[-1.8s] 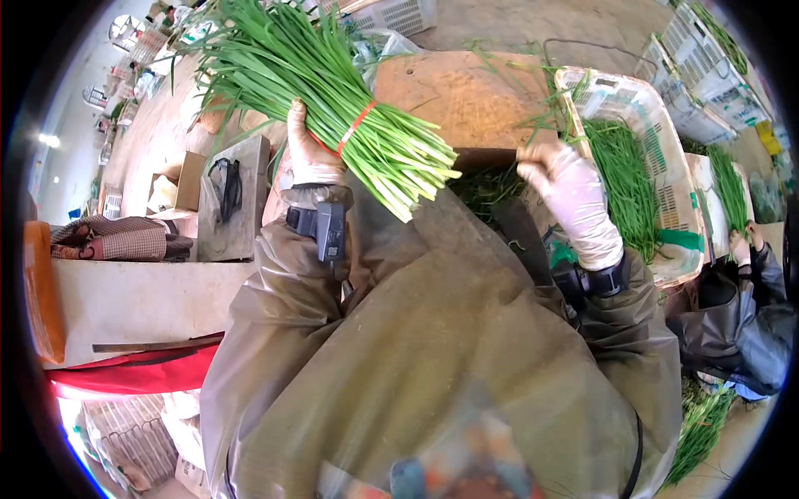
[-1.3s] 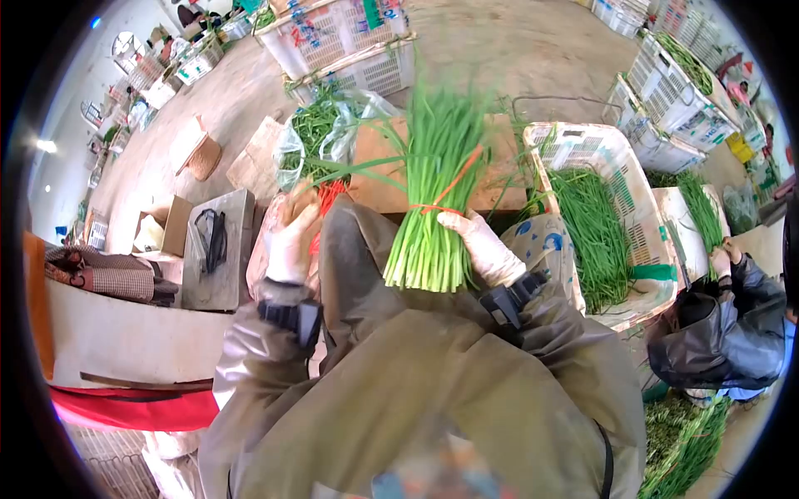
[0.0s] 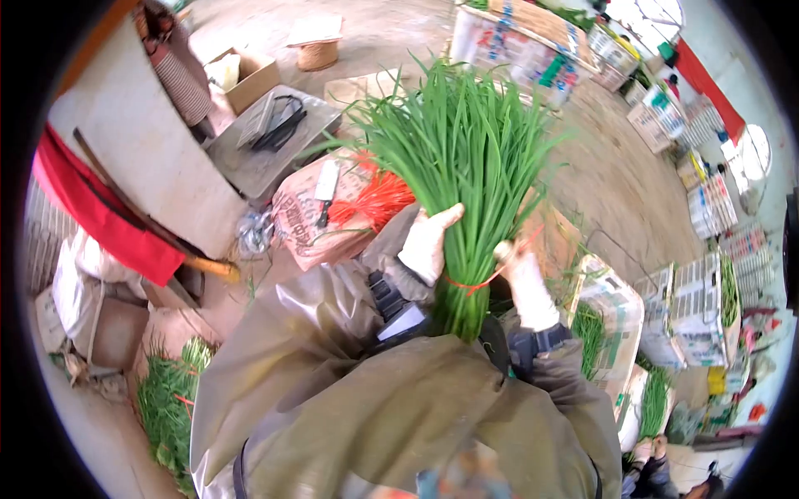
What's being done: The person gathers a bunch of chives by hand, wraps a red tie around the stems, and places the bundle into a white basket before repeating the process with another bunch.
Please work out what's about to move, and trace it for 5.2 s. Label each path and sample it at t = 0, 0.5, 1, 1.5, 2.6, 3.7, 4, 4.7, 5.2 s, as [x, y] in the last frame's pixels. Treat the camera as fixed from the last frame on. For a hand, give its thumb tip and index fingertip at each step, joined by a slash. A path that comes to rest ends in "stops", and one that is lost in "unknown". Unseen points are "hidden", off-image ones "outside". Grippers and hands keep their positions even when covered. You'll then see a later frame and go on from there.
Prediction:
chive bundle tied with a red tie: [467, 200] [378, 214] [180, 338] [192, 395] [166, 360] stops
bunch of red plastic ties: [375, 200] [375, 200] [375, 200] [375, 200] [375, 200] [392, 196] [388, 181] stops
left hand: [462, 205]/[462, 186] [317, 250]/[327, 233] [143, 350]/[144, 342] [164, 398]/[169, 394] [203, 301]/[202, 294] [359, 171]/[360, 172] [321, 148]/[326, 149] [351, 150]/[343, 138] [497, 161]/[499, 149]
right hand: [488, 242]/[499, 220] [365, 227]/[355, 231] [418, 182]/[417, 171] [430, 196]/[430, 188] [510, 227]/[519, 225] [488, 256]/[502, 236] [496, 235]/[504, 226] [514, 153]/[513, 151] [514, 147]/[520, 136]

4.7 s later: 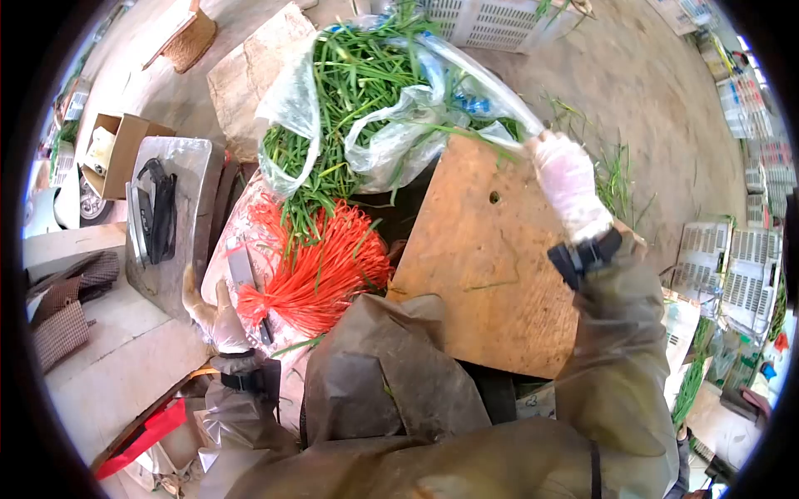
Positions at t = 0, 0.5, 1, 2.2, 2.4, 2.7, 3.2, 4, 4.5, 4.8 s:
bunch of red plastic ties: [318, 274] [318, 274] [318, 274] [318, 274] [318, 274] [318, 274] [316, 290] [316, 278] [309, 272] [273, 275]
left hand: [223, 280]/[202, 266] [504, 167]/[505, 131] [511, 178]/[520, 151] [508, 171]/[510, 134] [499, 185]/[499, 148] [351, 243]/[351, 215] [269, 336]/[268, 326] [235, 265]/[233, 255] [177, 249]/[167, 243] [150, 279]/[141, 278]
right hand: [541, 144]/[537, 140] [540, 129]/[548, 96] [509, 99]/[517, 91] [555, 293]/[562, 271] [520, 383]/[523, 366] [541, 395]/[543, 380] [532, 419]/[535, 407] [515, 406]/[517, 395] stops

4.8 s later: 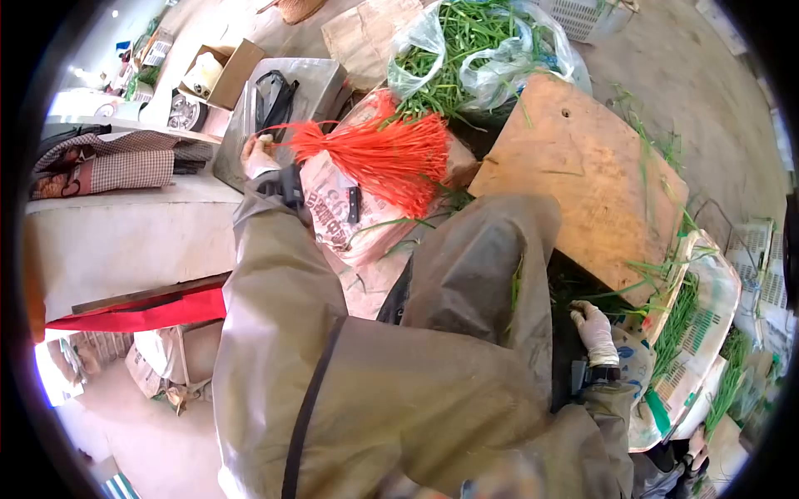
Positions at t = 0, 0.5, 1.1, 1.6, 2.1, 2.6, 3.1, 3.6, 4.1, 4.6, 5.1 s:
bunch of red plastic ties: [381, 156] [394, 162] [412, 168] [407, 154] [405, 144] stops
single red tie: hidden hidden hidden [400, 123] [576, 139] [686, 176] [654, 209] [617, 190] [612, 183] stops
a few loose chive stalks: hidden hidden hidden hidden hidden [660, 168] [660, 168] [647, 156] [713, 221] [639, 272] [661, 347]
left hand: [268, 132]/[259, 130] [329, 125]/[326, 115] [377, 101]/[370, 100] [396, 121]/[398, 118] [384, 153]/[387, 150] [333, 154]/[329, 129] [643, 211]/[633, 196] [606, 174]/[602, 166] [649, 166]/[658, 152] [663, 300]/[658, 311] [667, 371]/[663, 368]
right hand: [575, 309]/[577, 300] [569, 310]/[573, 302] [566, 307]/[569, 300] [499, 132]/[493, 122] [470, 113]/[473, 118] [689, 206]/[686, 205] [684, 228]/[680, 227] [666, 167]/[672, 163] [701, 248]/[693, 249] [671, 324]/[670, 311] [706, 367]/[699, 354]

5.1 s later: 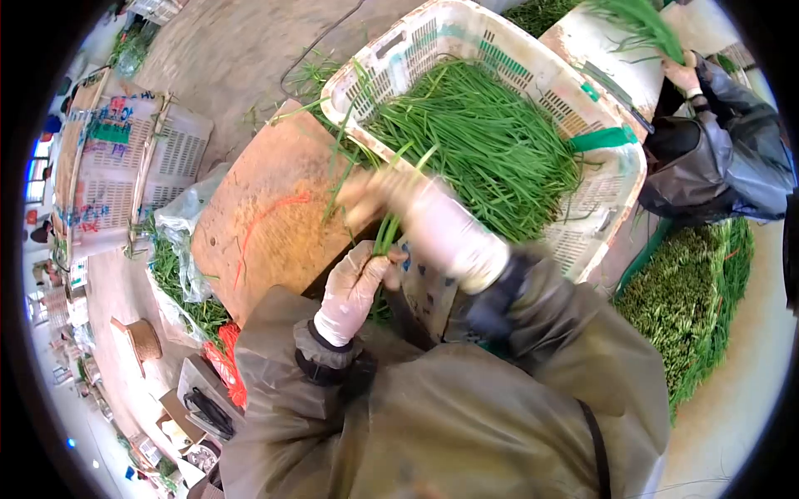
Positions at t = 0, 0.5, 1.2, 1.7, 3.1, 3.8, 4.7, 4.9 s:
untied bunch of chives: hidden [435, 125] [435, 136] [483, 133] [252, 280] [255, 319] [300, 459] [311, 451]
left hand: [378, 255]/[387, 250] [343, 266]/[344, 252] [348, 264]/[352, 251] [455, 143]/[447, 111] [208, 307]/[224, 272] [232, 320]/[243, 305] [319, 493]/[324, 470] [331, 489]/[333, 467]
right hand: [377, 177]/[356, 195] [404, 104]/[414, 93] [395, 133]/[402, 122] [484, 115]/[492, 92] [309, 314]/[256, 277] [253, 379]/[235, 343] [316, 376]/[312, 359] [307, 411]/[304, 373]

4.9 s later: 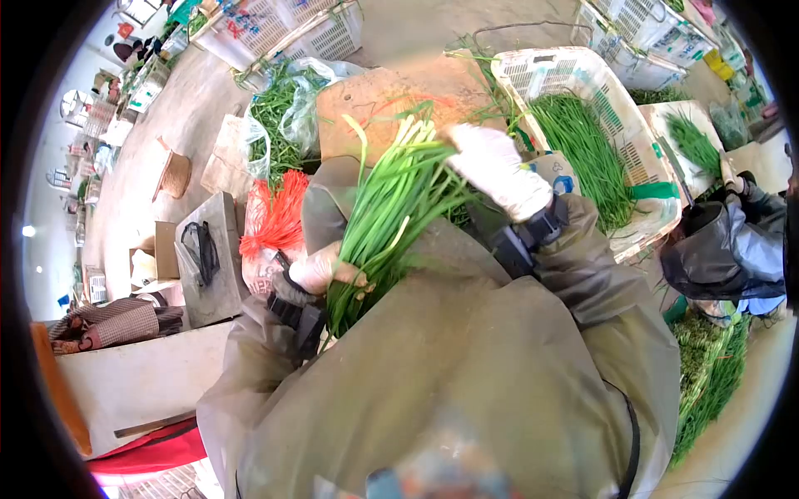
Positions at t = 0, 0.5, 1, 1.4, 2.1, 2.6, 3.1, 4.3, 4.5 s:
untied bunch of chives: [385, 218] [374, 231] [361, 229] [361, 231] [371, 232] [352, 229] [352, 242] [335, 210] [328, 202]
left hand: [363, 278]/[379, 262] [358, 295]/[371, 275] [331, 273]/[350, 275] [332, 273]/[350, 278] [350, 278]/[370, 271] [324, 262]/[359, 268] [326, 285]/[360, 260] [323, 273]/[356, 260] [326, 252]/[344, 235]
right hand: [441, 154]/[453, 136] [456, 98]/[464, 109] [401, 178]/[411, 152] [403, 145]/[417, 157] [395, 146]/[399, 136] [452, 176]/[447, 158] [358, 170]/[354, 169] [487, 116]/[497, 99] [431, 211]/[420, 204]

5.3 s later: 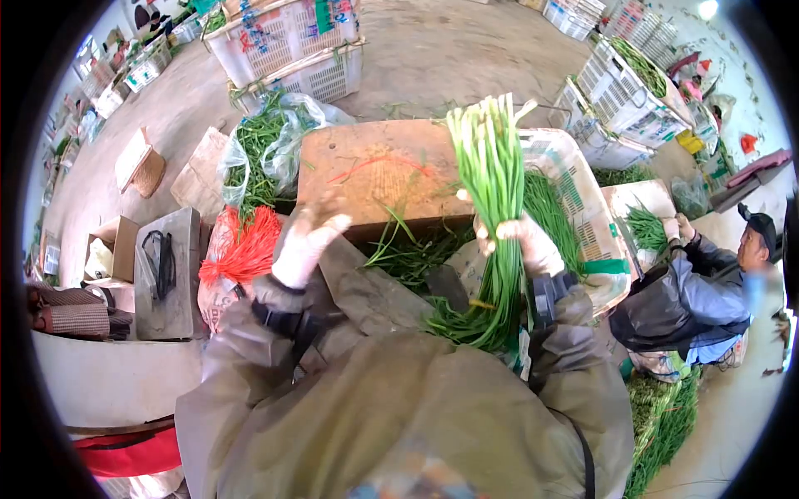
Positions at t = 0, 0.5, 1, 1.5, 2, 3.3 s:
untied bunch of chives: [497, 212] [426, 264] [407, 255] [399, 260] [403, 266] [421, 280]
left hand: [349, 218]/[342, 184] [397, 212]/[419, 198] [370, 209]/[404, 186] [365, 216]/[404, 195] [360, 219]/[401, 207] [368, 201]/[394, 198]
right hand: [500, 227]/[468, 197] [426, 253]/[441, 221] [418, 219]/[418, 206] [396, 172]/[404, 167] [378, 190]/[376, 186] [386, 205]/[378, 182]

